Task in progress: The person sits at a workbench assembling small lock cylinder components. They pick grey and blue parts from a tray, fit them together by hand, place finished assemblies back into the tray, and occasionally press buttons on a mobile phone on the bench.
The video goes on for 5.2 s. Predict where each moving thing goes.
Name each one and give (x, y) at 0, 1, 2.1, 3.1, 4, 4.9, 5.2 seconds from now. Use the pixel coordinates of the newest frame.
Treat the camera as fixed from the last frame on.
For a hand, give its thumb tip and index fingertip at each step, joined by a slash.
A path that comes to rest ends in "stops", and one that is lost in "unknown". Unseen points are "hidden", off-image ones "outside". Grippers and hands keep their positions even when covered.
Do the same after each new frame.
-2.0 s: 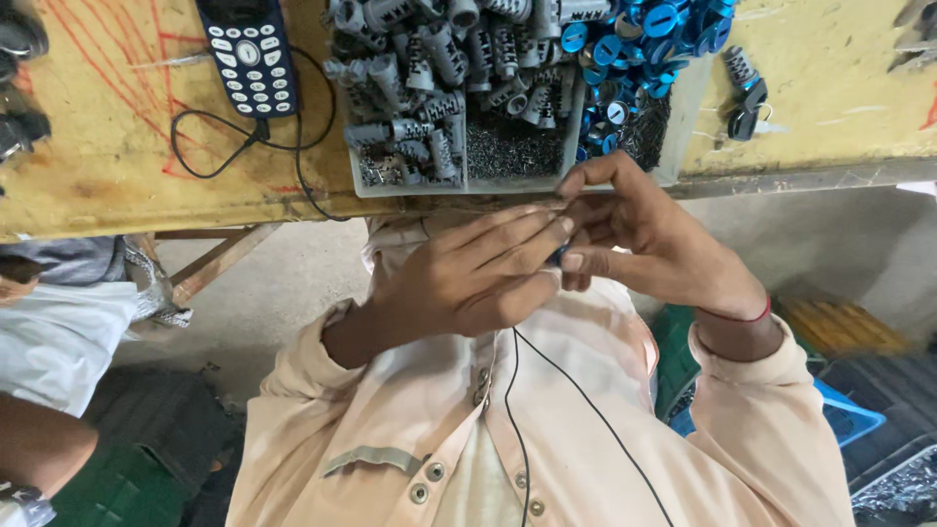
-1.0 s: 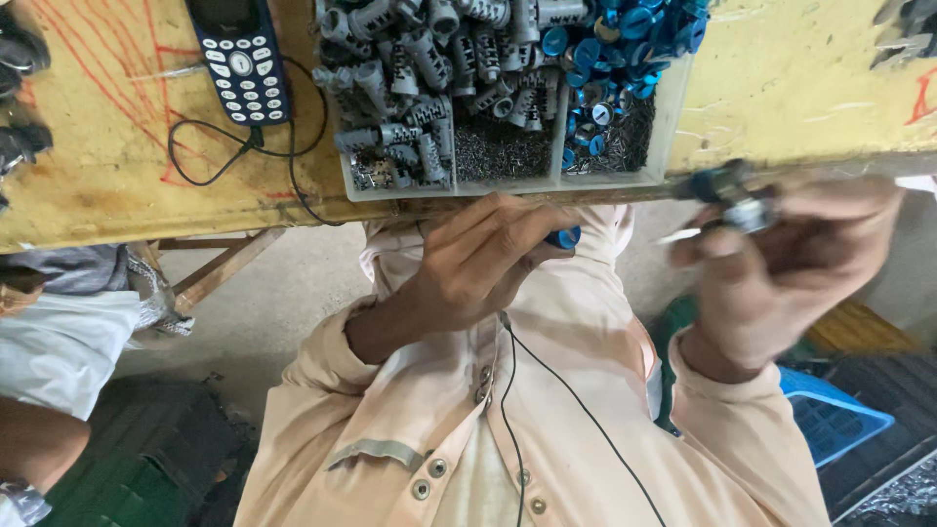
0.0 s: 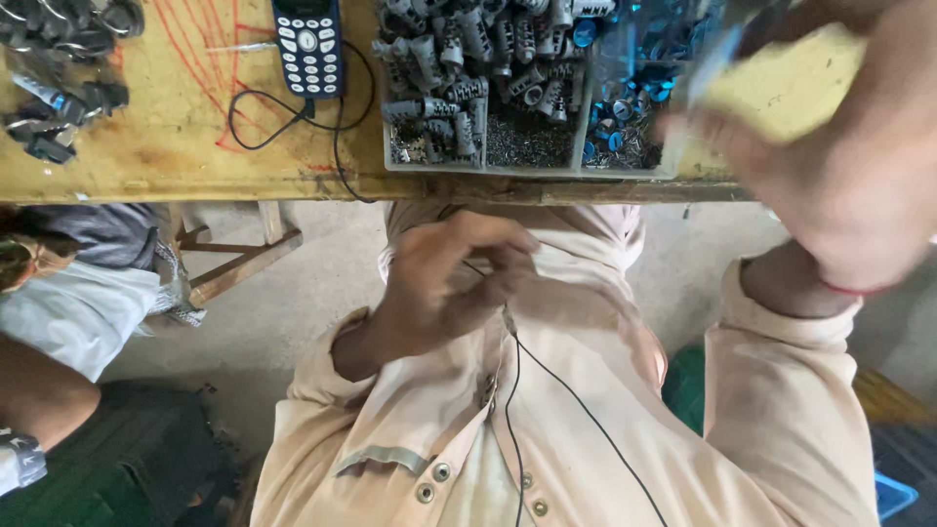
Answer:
grey lock cylinder with black keys: (713, 51) (39, 63) stops
left hand: (520, 283)/(511, 244) (347, 57)/outside (301, 31)/outside (292, 45)/outside (293, 50)/outside (305, 17)/outside (311, 12)/outside
right hand: (701, 217)/(716, 117) (799, 105)/(800, 99) (806, 72)/(801, 72) (798, 74)/(794, 68) (794, 75)/(791, 71) (797, 65)/(794, 63) (792, 69)/(786, 65)

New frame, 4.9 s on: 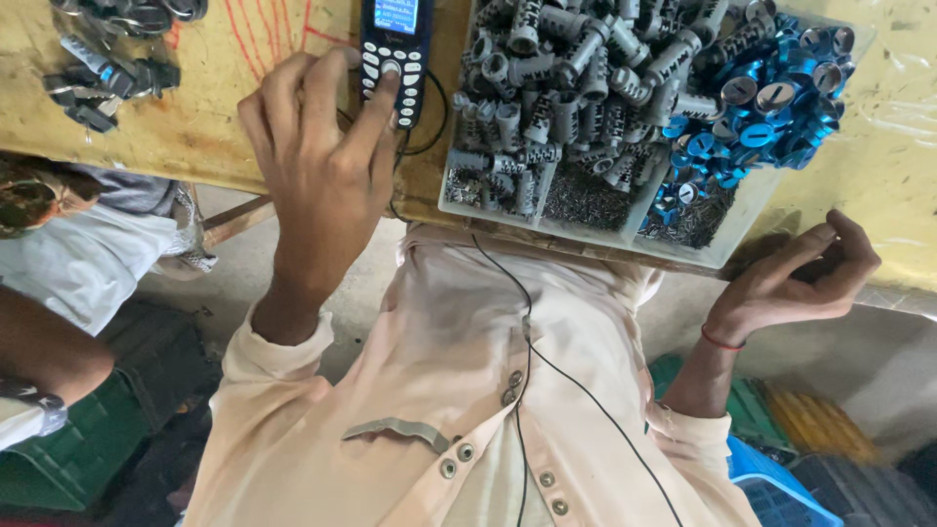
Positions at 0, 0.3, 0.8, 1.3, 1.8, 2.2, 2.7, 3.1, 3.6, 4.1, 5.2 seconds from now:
left hand: (384, 125)/(391, 85) (392, 125)/(390, 85) (387, 141)/(389, 97) (394, 136)/(397, 98) (391, 144)/(398, 112) (395, 138)/(412, 98) (386, 137)/(401, 93) (375, 146)/(387, 108) (387, 128)/(399, 84) (389, 141)/(393, 102) (420, 247)/(421, 239)
right hand: (835, 229)/(833, 222) (828, 236)/(824, 227) (826, 234)/(825, 230) (829, 232)/(828, 225) (827, 235)/(824, 230) (825, 237)/(824, 229) (828, 237)/(825, 231) (827, 238)/(825, 231) (832, 232)/(830, 225) (826, 236)/(823, 229) (551, 248)/(567, 246)

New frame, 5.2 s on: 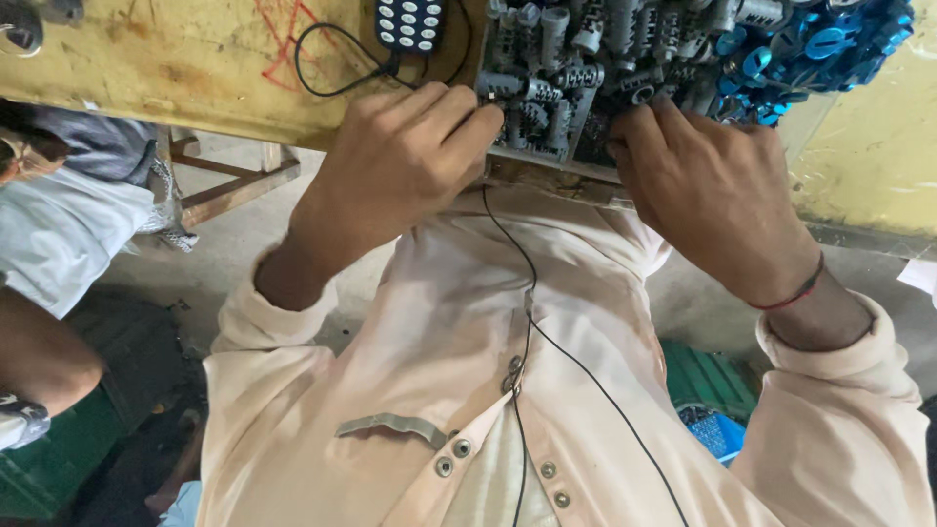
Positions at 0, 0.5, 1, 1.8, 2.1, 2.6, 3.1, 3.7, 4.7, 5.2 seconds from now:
small metal lock shutter piece: hidden (645, 165) hidden hidden hidden hidden hidden (675, 184) (643, 185) (660, 191)
left hand: (467, 151)/(473, 133) (616, 170)/(627, 148) (463, 47)/(465, 27) outside (390, 5)/outside outside (479, 96)/(473, 78) (655, 183)/(673, 160) (631, 192)/(635, 177) (644, 199)/(654, 181)
right hand: (619, 147)/(639, 142) (676, 162)/(658, 164) (710, 142)/(697, 146) (686, 128)/(677, 131) (683, 122)/(674, 125) (680, 124)/(675, 130) (686, 144)/(672, 151) (692, 177)/(669, 175) (750, 163)/(769, 157) (753, 162)/(765, 152)

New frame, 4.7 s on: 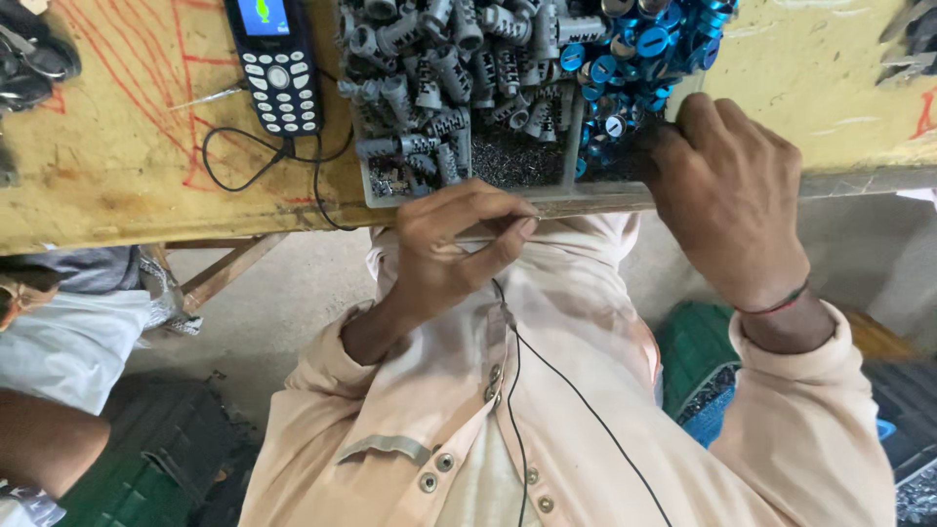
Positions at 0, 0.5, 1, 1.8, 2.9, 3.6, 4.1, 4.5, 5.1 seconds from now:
blue lock cap: hidden hidden hidden hidden hidden hidden hidden (653, 132) (575, 242)
small metal lock shutter piece: (536, 218) (550, 222) (568, 227) (555, 234) (523, 249) (530, 232) (551, 250) (554, 241) (557, 231)
left hand: (527, 226)/(526, 212) (538, 232)/(540, 216) (550, 229)/(561, 218) (540, 242)/(546, 226) (513, 253)/(514, 244) (522, 244)/(512, 243) (543, 266)/(540, 230) (540, 265)/(546, 257) (532, 266)/(542, 245)
right hand: (643, 166)/(656, 158) (653, 159)/(656, 149) (572, 236)/(594, 220) (556, 229)/(576, 218) (509, 160)/(514, 128) (560, 220)/(539, 209) (564, 245)/(566, 209) (660, 146)/(672, 144) (585, 259)/(580, 219)

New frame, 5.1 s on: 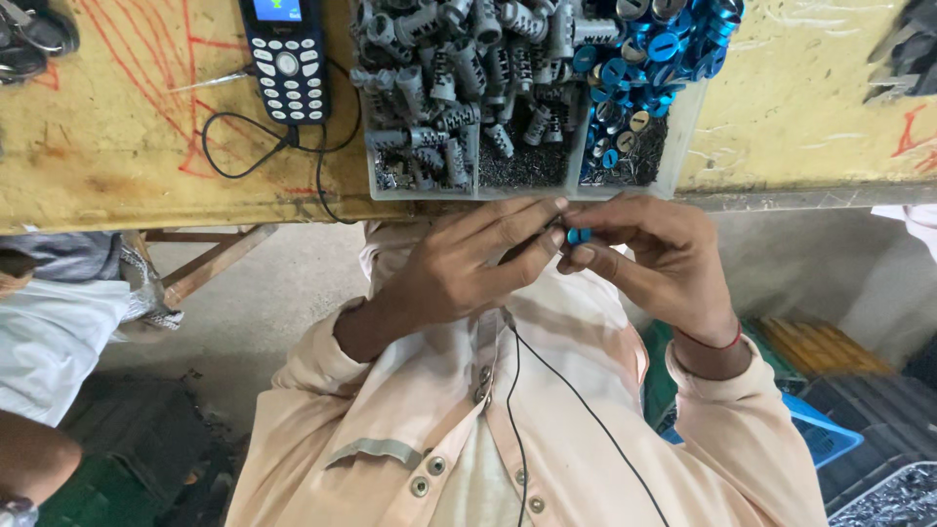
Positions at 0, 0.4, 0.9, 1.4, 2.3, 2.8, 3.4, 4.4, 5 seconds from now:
blue lock cap: (578, 236) (576, 234) (557, 279) (517, 262) (557, 254) (560, 284) hidden hidden hidden
grey lock cylinder with black keys: hidden hidden hidden hidden (651, 240) (642, 250) hidden (740, 97) (740, 97)
left hand: (536, 258)/(547, 236) (537, 258)/(544, 244) (538, 290)/(570, 256) (524, 272)/(530, 244) (555, 265)/(561, 236) (538, 293)/(553, 270) (452, 329)/(488, 297) (552, 382)/(598, 378) unknown
right hand: (587, 253)/(585, 213) (603, 234)/(589, 220) (563, 280)/(571, 218) outside/(926, 3) (650, 248)/(652, 215) (603, 277)/(606, 236) (735, 182)/(744, 152) (827, 292)/(806, 264) (850, 344)/(813, 331)

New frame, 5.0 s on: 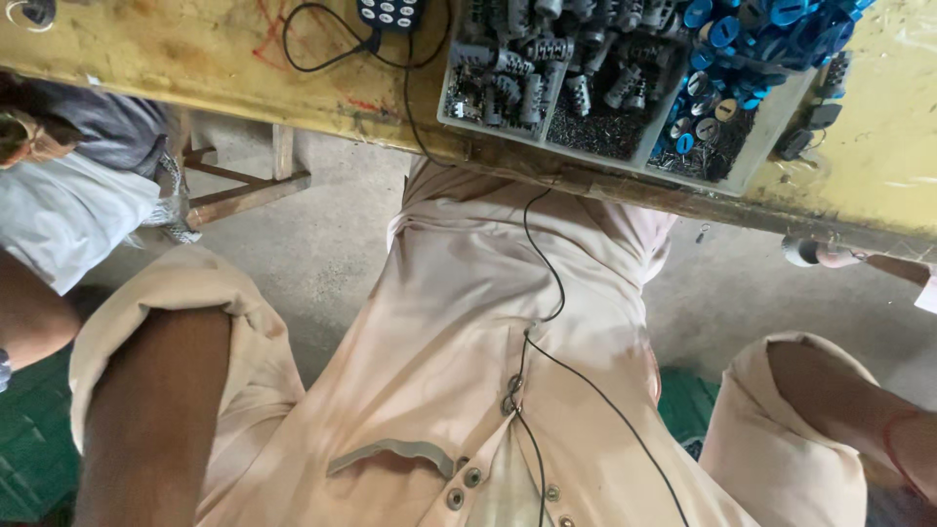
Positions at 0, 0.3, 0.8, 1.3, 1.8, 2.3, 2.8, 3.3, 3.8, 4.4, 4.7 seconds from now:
small metal lock shutter piece: hidden hidden hidden hidden hidden hidden (482, 66) (625, 109) (626, 116) (611, 138) (631, 121)
right hand: (933, 340)/(884, 326) (898, 313)/(873, 300) (692, 122)/(700, 108) (660, 124)/(662, 118) (632, 103)/(640, 90) (638, 89)/(643, 72) (642, 86)/(648, 82) (645, 106)/(628, 112) (640, 113)/(654, 106) (724, 117)/(743, 111) (721, 92)/(729, 85)

